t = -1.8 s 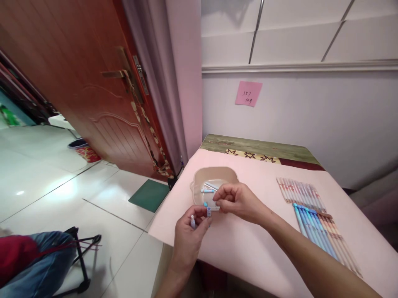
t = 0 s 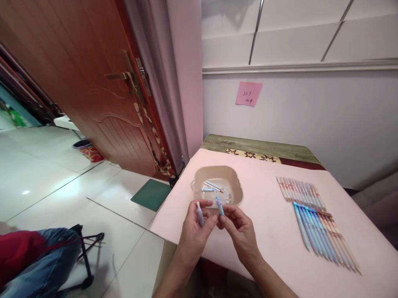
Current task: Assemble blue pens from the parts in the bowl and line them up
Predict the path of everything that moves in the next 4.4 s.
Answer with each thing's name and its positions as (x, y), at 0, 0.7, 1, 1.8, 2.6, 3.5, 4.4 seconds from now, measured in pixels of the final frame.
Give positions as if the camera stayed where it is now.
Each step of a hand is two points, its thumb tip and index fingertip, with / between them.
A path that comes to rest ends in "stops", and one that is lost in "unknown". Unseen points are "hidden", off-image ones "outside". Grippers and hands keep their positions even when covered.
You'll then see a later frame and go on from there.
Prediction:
pale blue pen front barrel with refill: (200, 215) (200, 215) (204, 216) (204, 222) (198, 206) (199, 174) (208, 178)
pen upper barrel with bright blue end: (220, 207) (227, 209) (230, 209) (230, 215) (227, 213) (223, 179) (233, 169)
left hand: (215, 213)/(211, 205) (206, 216)/(208, 208) (209, 217)/(213, 209) (207, 224)/(206, 226) (203, 204)/(204, 203) (207, 170)/(204, 172) (212, 175)/(212, 175)
right hand: (221, 216)/(220, 210) (231, 210)/(226, 208) (232, 210)/(229, 208) (233, 215)/(231, 213) (230, 216)/(228, 214) (219, 179)/(220, 180) (233, 171)/(228, 173)

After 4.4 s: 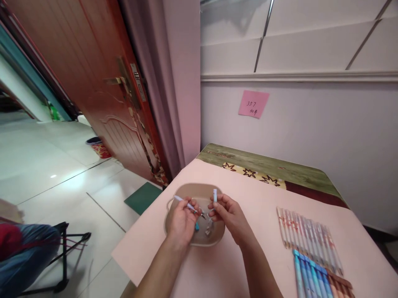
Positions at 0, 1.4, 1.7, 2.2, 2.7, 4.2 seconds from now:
pale blue pen front barrel with refill: (185, 204) (174, 201) (163, 201) (166, 206) (178, 211) (196, 216)
pen upper barrel with bright blue end: (215, 198) (218, 201) (217, 201) (214, 203) (216, 206) (214, 211)
beige plastic bowl: (197, 215) (197, 215) (197, 215) (196, 218) (204, 244) (207, 244)
left hand: (192, 200)/(190, 201) (189, 199)/(187, 202) (179, 199)/(177, 200) (170, 214)/(170, 209) (191, 215)/(190, 210) (212, 221)/(209, 220)
right hand: (213, 202)/(209, 202) (218, 199)/(220, 197) (219, 199)/(225, 193) (215, 202)/(219, 196) (216, 203)/(218, 198) (210, 212)/(213, 213)

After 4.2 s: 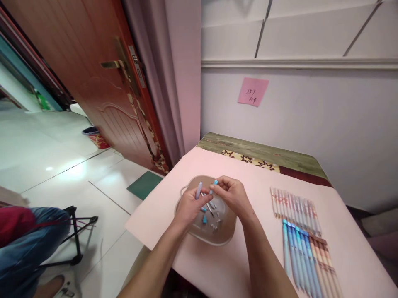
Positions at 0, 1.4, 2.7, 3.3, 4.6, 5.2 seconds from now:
pale blue pen front barrel with refill: (198, 191) (191, 187) (188, 186) (191, 195) (186, 189) (185, 188)
pen upper barrel with bright blue end: (215, 185) (215, 186) (206, 187) (214, 187) (212, 185) (219, 180)
left hand: (213, 195)/(209, 195) (206, 188)/(203, 191) (200, 185)/(200, 187) (195, 186)/(201, 188) (191, 183)/(193, 179) (195, 190)/(199, 189)
right hand: (211, 186)/(213, 188) (215, 189)/(216, 184) (207, 190)/(210, 191) (210, 189)/(213, 187) (214, 183)/(214, 185) (220, 178)/(220, 180)

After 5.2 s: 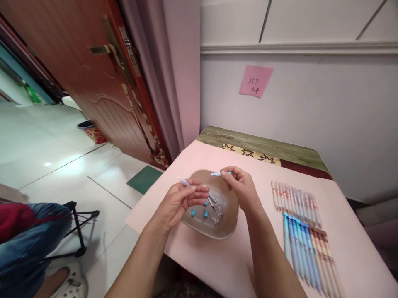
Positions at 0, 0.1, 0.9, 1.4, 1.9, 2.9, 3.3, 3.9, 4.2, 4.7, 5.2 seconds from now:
pale blue pen front barrel with refill: (186, 183) (184, 184) (196, 190) (179, 186) (174, 189) (173, 197) (181, 193) (191, 187) (193, 181) (184, 177) (199, 176)
pen upper barrel with bright blue end: (221, 174) (220, 175) (214, 182) (189, 181) (184, 184) (182, 191) (188, 189) (199, 182) (201, 177) (192, 172) (208, 175)
left hand: (196, 185)/(200, 183) (198, 185)/(202, 189) (211, 192)/(211, 194) (192, 185)/(190, 188) (187, 188)/(186, 190) (185, 197)/(184, 198) (190, 196)/(187, 199) (201, 188)/(199, 190) (204, 182)/(202, 184) (196, 177)/(194, 179) (213, 178)/(207, 182)
right hand: (222, 173)/(222, 175) (220, 174)/(221, 174) (210, 184)/(213, 186) (204, 202)/(200, 205) (222, 199)/(220, 200) (218, 209)/(213, 209) (227, 199)/(225, 200) (231, 192)/(226, 192) (227, 205)/(227, 207) (229, 204)/(226, 203) (225, 186)/(225, 187)

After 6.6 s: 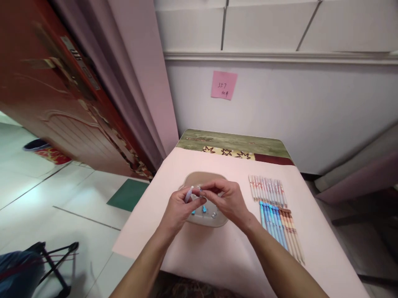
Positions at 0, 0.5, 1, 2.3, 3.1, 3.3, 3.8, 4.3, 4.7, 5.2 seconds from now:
pale blue pen front barrel with refill: (189, 195) (190, 196) (173, 183) (188, 182) (198, 195) (198, 195) (191, 194) (191, 192) (191, 193) (188, 192)
pen upper barrel with bright blue end: (199, 193) (202, 196) (218, 187) (208, 196) (221, 189) (221, 190) (214, 196) (212, 199) (211, 199) (207, 198)
left hand: (206, 199)/(202, 198) (204, 198)/(203, 198) (184, 186)/(184, 184) (190, 183)/(192, 180) (198, 198)/(200, 194) (198, 198)/(200, 195) (196, 194)/(194, 193) (201, 192)/(201, 191) (200, 193)/(199, 192) (197, 193)/(196, 191)
right hand: (202, 193)/(200, 191) (202, 201)/(202, 192) (218, 185)/(218, 183) (208, 198)/(207, 195) (217, 187)/(217, 189) (217, 189)/(217, 191) (210, 197)/(212, 197) (207, 200)/(210, 199) (205, 202)/(208, 197) (208, 201)/(208, 200)

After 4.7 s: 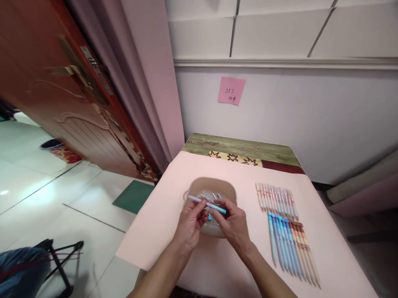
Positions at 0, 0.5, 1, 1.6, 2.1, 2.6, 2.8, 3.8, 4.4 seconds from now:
pale blue pen front barrel with refill: (197, 199) (194, 199) (185, 195) (191, 207) (193, 203) (179, 200) (180, 200) (191, 204) (192, 204)
pen upper barrel with bright blue end: (217, 208) (214, 207) (221, 207) (225, 189) (209, 194) (192, 190) (194, 190) (209, 198) (211, 198)
left hand: (206, 201)/(205, 199) (203, 200)/(202, 198) (191, 195)/(192, 195) (202, 207)/(203, 205) (205, 197)/(208, 197) (190, 195)/(190, 194) (192, 196)/(191, 196) (205, 203)/(205, 200) (206, 202)/(207, 198)
right hand: (212, 211)/(214, 205) (215, 210)/(214, 208) (220, 206)/(220, 211) (228, 190)/(226, 193) (210, 197)/(206, 192) (217, 213)/(216, 211) (215, 217)/(213, 215) (217, 194)/(216, 194) (213, 198)/(212, 194)

